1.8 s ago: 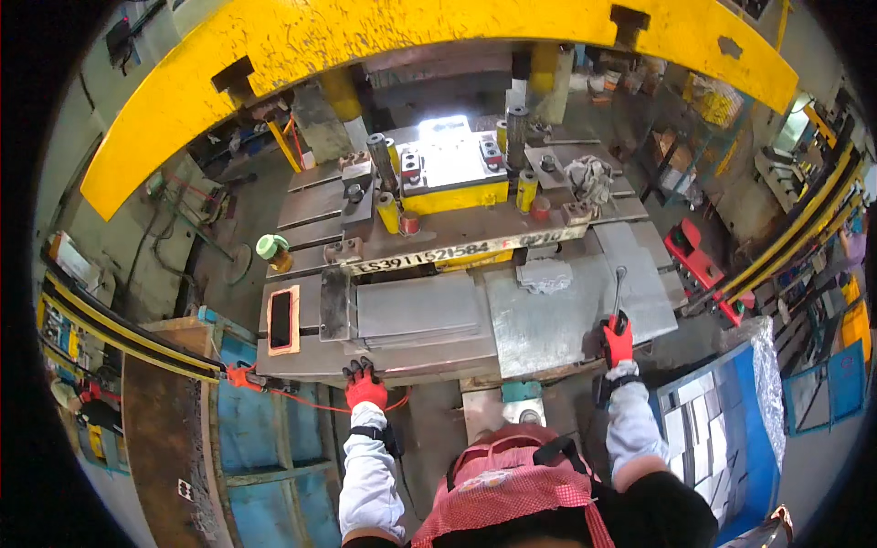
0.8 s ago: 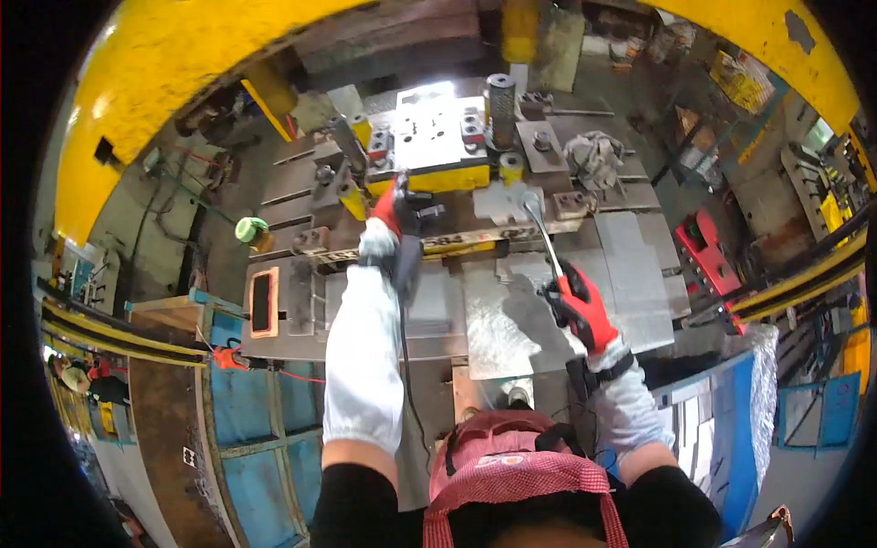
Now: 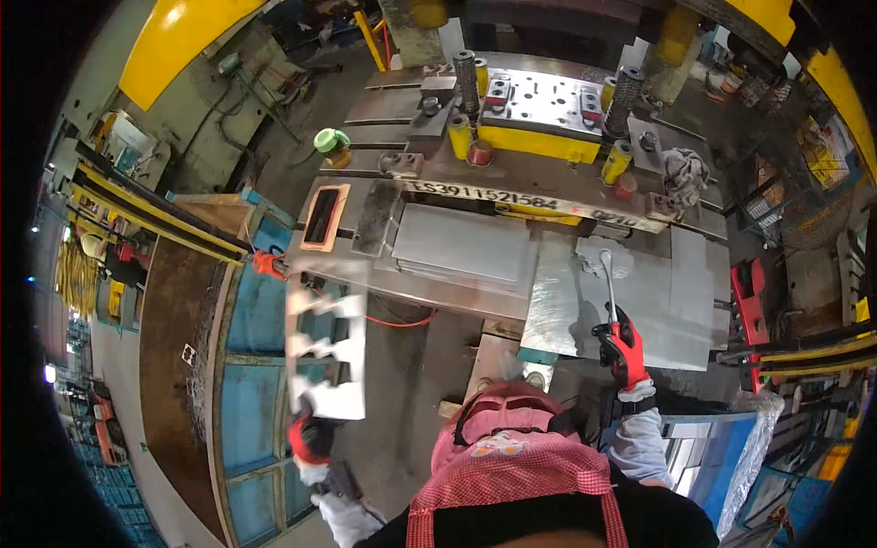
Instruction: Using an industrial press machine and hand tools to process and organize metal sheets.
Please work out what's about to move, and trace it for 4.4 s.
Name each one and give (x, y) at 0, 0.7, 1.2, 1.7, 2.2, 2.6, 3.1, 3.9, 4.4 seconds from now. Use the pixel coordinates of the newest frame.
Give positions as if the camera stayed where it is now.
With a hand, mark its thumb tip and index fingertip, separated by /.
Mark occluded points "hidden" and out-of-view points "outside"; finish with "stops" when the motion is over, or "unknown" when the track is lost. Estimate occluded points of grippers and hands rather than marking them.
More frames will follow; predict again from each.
metal magnetic pickup wand: (611, 292) (540, 255) (558, 339) (598, 256) (585, 230) stops
rectangular metal sheet: (462, 240) (462, 240) (462, 276) (548, 151) (541, 139) stops
left hand: (331, 411)/(336, 401) (410, 338)/(426, 323) (463, 326)/(468, 323) (521, 170)/(519, 172) (519, 186)/(528, 185) (505, 169)/(533, 183) stops
right hand: (608, 334)/(613, 307) (550, 282)/(548, 280) (586, 378)/(577, 355) (606, 310)/(599, 287) (598, 276)/(591, 272) (589, 277)/(587, 272) stops

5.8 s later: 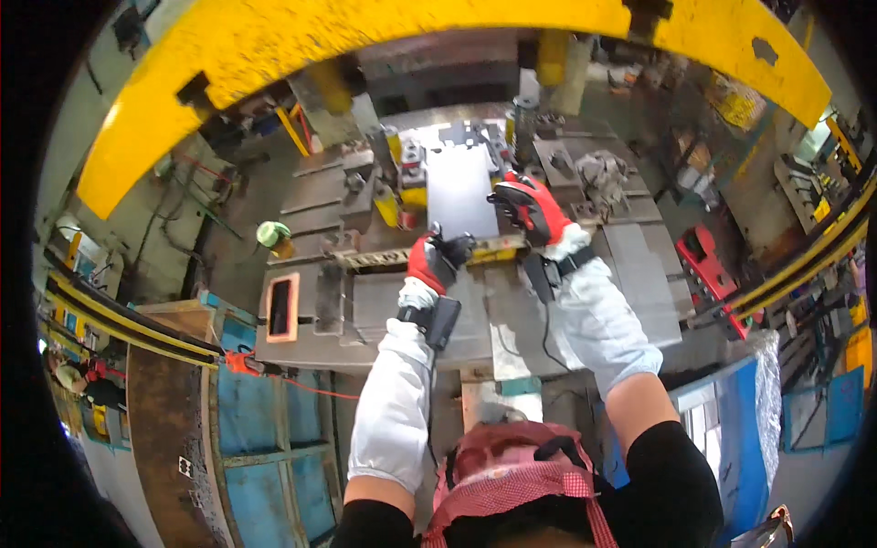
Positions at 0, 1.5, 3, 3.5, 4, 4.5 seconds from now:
metal magnetic pickup wand: (499, 164) (622, 309) (622, 309) (623, 309) (595, 282) (497, 159)
rectangular metal sheet: (459, 189) (451, 157) stops
small notched metal blank: (463, 136) (549, 271) (549, 271) (549, 271) (549, 271) hidden
left hand: (433, 228)/(455, 230) (384, 379)/(368, 355) (381, 373)/(373, 349) (381, 373)/(371, 352) (390, 382)/(374, 359) (464, 222)/(488, 239)
right hand: (508, 189)/(502, 188) (607, 333)/(619, 321) (608, 331)/(622, 319) (605, 332)/(621, 319) (585, 338)/(601, 302) (501, 172)/(496, 174)

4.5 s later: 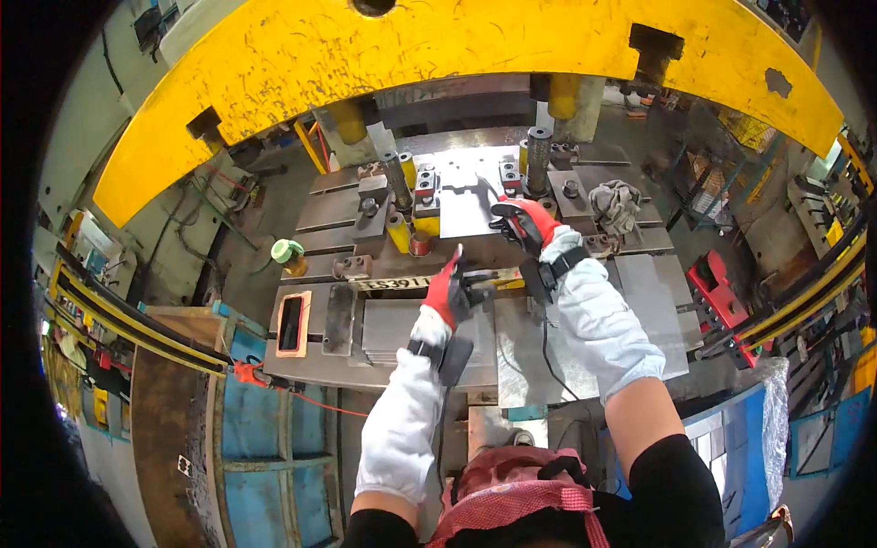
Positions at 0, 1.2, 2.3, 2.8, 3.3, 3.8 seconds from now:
metal magnetic pickup wand: (495, 196) (578, 340) (625, 342) stops
small notched metal blank: (465, 177) (549, 308) stops
left hand: (463, 258)/(486, 274) (424, 304)/(429, 302) (371, 403)/(355, 385) stops
right hand: (498, 209)/(495, 211) (582, 366)/(580, 368) (605, 364)/(619, 354) stops

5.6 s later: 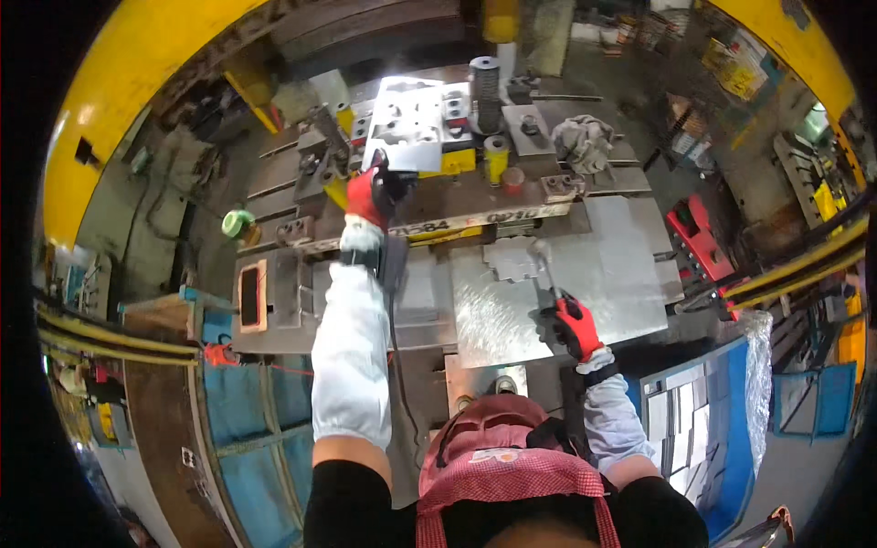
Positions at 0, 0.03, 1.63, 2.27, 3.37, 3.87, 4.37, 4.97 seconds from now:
metal magnetic pickup wand: (550, 277) (548, 273) (452, 265) (519, 318) (470, 243) (468, 245) (464, 248) (473, 244)
rectangular metal sheet: (415, 282) (415, 282) (377, 275) (428, 219) (412, 165) (409, 163) (409, 160) (420, 204)
left hand: (384, 183)/(389, 180) (367, 192)/(378, 190) (403, 320)/(418, 304) (404, 260)/(412, 254) (392, 200)/(415, 194) (398, 200)/(416, 194) (403, 201)/(418, 193) (407, 207)/(421, 196)
right hand: (556, 314)/(554, 297) (556, 312)/(555, 295) (475, 310)/(473, 284) (539, 379)/(531, 336) (499, 286)/(488, 272) (496, 287)/(487, 277) (493, 292)/(482, 288) (497, 289)/(487, 275)

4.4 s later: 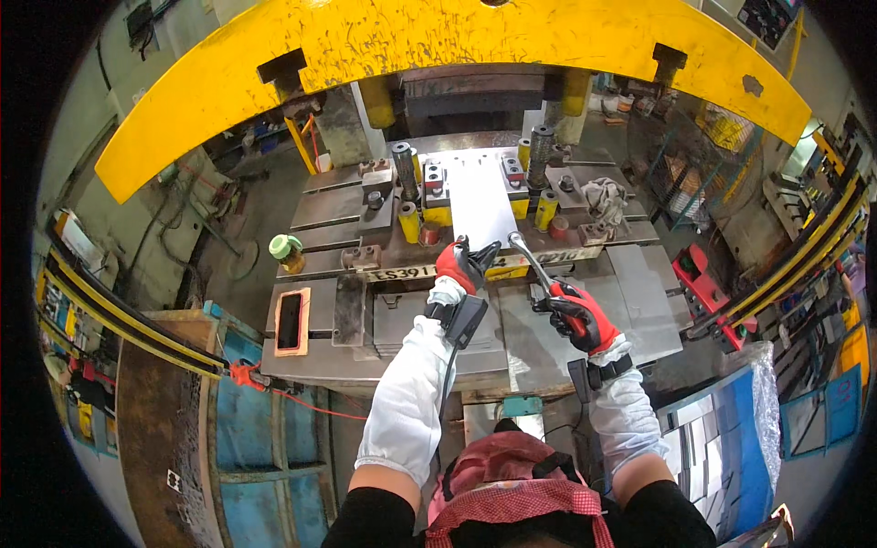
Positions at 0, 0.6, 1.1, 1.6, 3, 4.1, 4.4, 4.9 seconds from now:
metal magnetic pickup wand: (537, 269) (539, 269) (539, 271) (507, 182) (621, 321) stops
rectangular metal sheet: (481, 203) (491, 239) (486, 202) (483, 210) (482, 187) stops
small notched metal blank: hidden hidden hidden (474, 168) (559, 294) stops
left hand: (465, 240)/(477, 235) (475, 242)/(486, 235) (461, 233)/(479, 231) (460, 239)/(472, 240) (419, 335)/(416, 324) (396, 392)/(387, 370) stops
right hand: (561, 302)/(549, 301) (559, 303)/(549, 294) (557, 307)/(545, 304) (519, 213)/(512, 208) (613, 340)/(615, 334) (608, 343)/(621, 330) stops

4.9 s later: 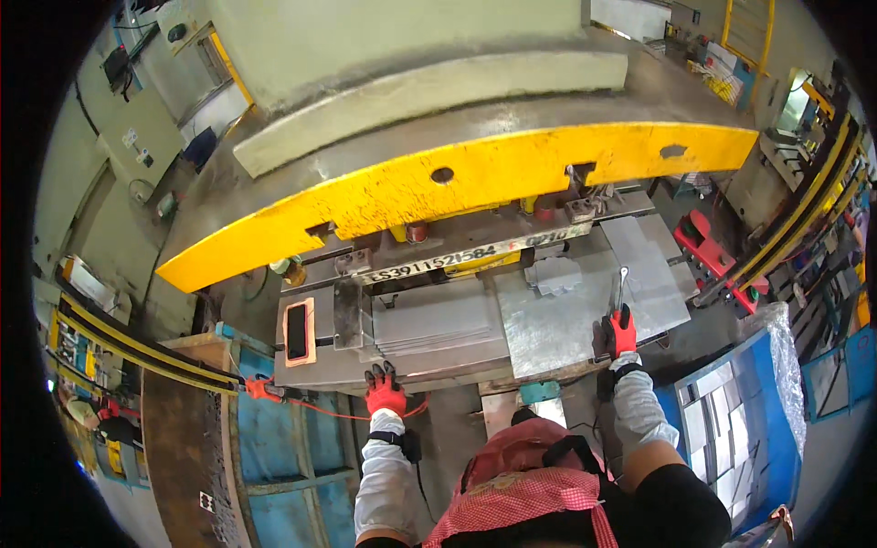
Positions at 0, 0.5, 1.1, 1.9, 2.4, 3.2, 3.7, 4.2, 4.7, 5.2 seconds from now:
metal magnetic pickup wand: (621, 293) (618, 293) (485, 173) (573, 294) (568, 293) (609, 275) (629, 292) stops
rectangular metal sheet: (457, 178) (457, 178) (457, 178) (452, 165) (448, 159) (448, 159) (448, 159) (448, 159) (448, 159) hidden
small notched metal blank: hidden hidden (452, 161) (546, 272) stops
left hand: (401, 387)/(391, 367) (400, 389)/(390, 370) (465, 289)/(476, 304) (452, 194)/(476, 196) (443, 227)/(454, 233) (390, 388)/(371, 370) (387, 384)/(371, 367) stops
right hand: (609, 319)/(622, 305) (604, 330)/(618, 307) (492, 179)/(487, 181) (581, 320)/(580, 305) (574, 318)/(573, 313) (596, 305)/(606, 291) (614, 312)/(620, 306) stops

